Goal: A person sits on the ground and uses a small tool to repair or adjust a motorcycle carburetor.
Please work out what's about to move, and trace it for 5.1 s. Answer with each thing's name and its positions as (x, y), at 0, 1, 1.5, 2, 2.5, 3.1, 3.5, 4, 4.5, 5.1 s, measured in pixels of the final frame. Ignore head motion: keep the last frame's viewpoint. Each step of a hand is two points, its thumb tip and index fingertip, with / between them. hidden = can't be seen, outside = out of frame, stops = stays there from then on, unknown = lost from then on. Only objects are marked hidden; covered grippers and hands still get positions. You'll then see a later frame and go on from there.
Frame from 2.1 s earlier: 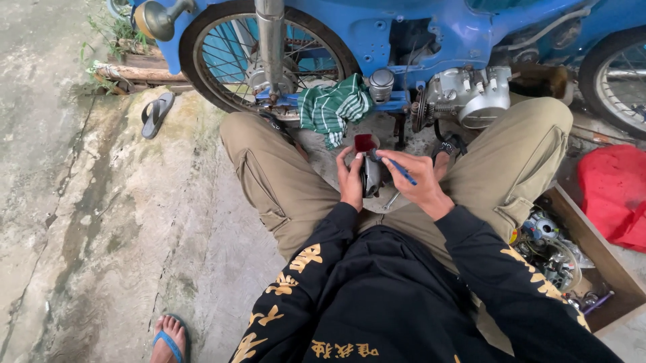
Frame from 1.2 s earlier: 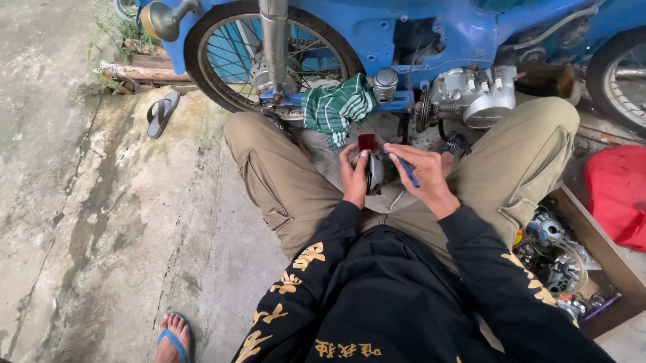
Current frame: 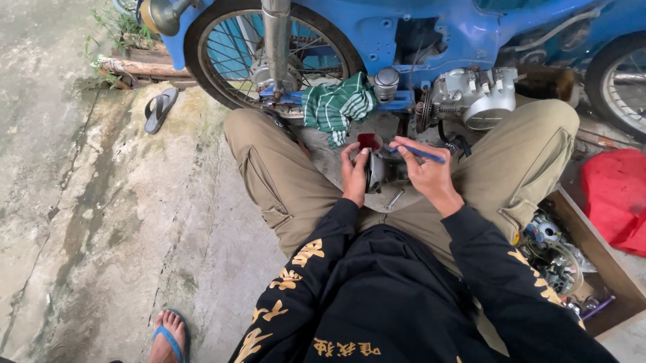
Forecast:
long thin blue tool: (418, 152) (395, 170) (421, 150) (407, 153) (397, 160) (401, 162) (412, 155) (446, 132) (447, 139) (445, 132)
left hand: (365, 148)/(359, 145) (367, 151)/(358, 146) (365, 152)/(359, 147) (371, 151)/(362, 145) (367, 149)/(359, 144) (367, 147)/(354, 142) (369, 148)/(361, 141) (365, 147)/(377, 157) (361, 150)/(378, 156) (393, 169)/(384, 149)
right hand: (397, 148)/(393, 142) (386, 159)/(378, 156) (400, 147)/(393, 144) (391, 146)/(385, 143) (383, 151)/(377, 149) (389, 155)/(382, 152) (393, 151)/(385, 149) (428, 133)/(420, 132) (423, 136)/(418, 133) (431, 132)/(423, 136)

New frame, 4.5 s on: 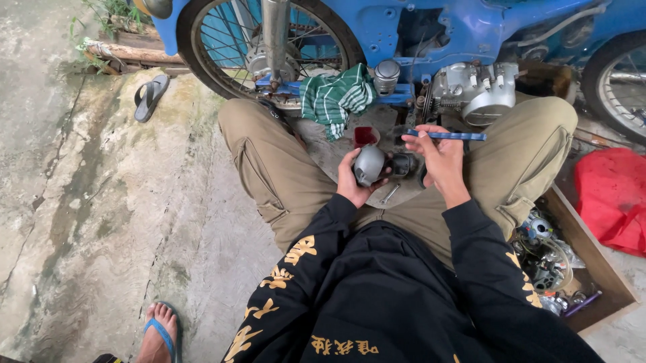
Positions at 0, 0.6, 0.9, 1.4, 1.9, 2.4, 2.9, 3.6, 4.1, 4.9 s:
silver metal carburetor part: (368, 165) (379, 166) (381, 168) (376, 166) stops
long thin blue tool: (445, 135) (444, 129) (433, 134) (422, 137) (420, 134) (421, 132) (423, 130) (421, 132) (421, 136) (427, 131)
left hand: (359, 144)/(376, 151) (391, 165)/(381, 144) (401, 179)/(380, 147) (393, 173)/(373, 144) stops
right hand: (422, 132)/(417, 129) (430, 128)/(421, 132) (421, 132)/(414, 142) (407, 139)/(405, 151) (406, 137)/(404, 146) (404, 135)/(403, 145) (407, 132)/(405, 143) (404, 135)/(403, 146) (404, 141)/(403, 151) (413, 134)/(409, 143)

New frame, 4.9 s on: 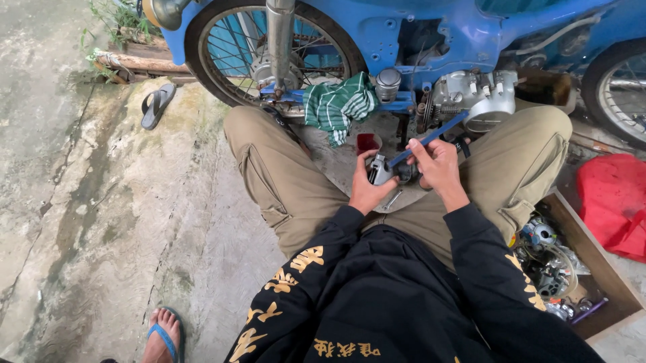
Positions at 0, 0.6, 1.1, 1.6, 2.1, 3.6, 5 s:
left hand: (396, 178)/(376, 151) (397, 180)/(377, 151) (394, 175)/(374, 151) (396, 178)/(376, 151) (399, 182)/(380, 155) (410, 177)/(389, 149) (407, 183)/(387, 152)

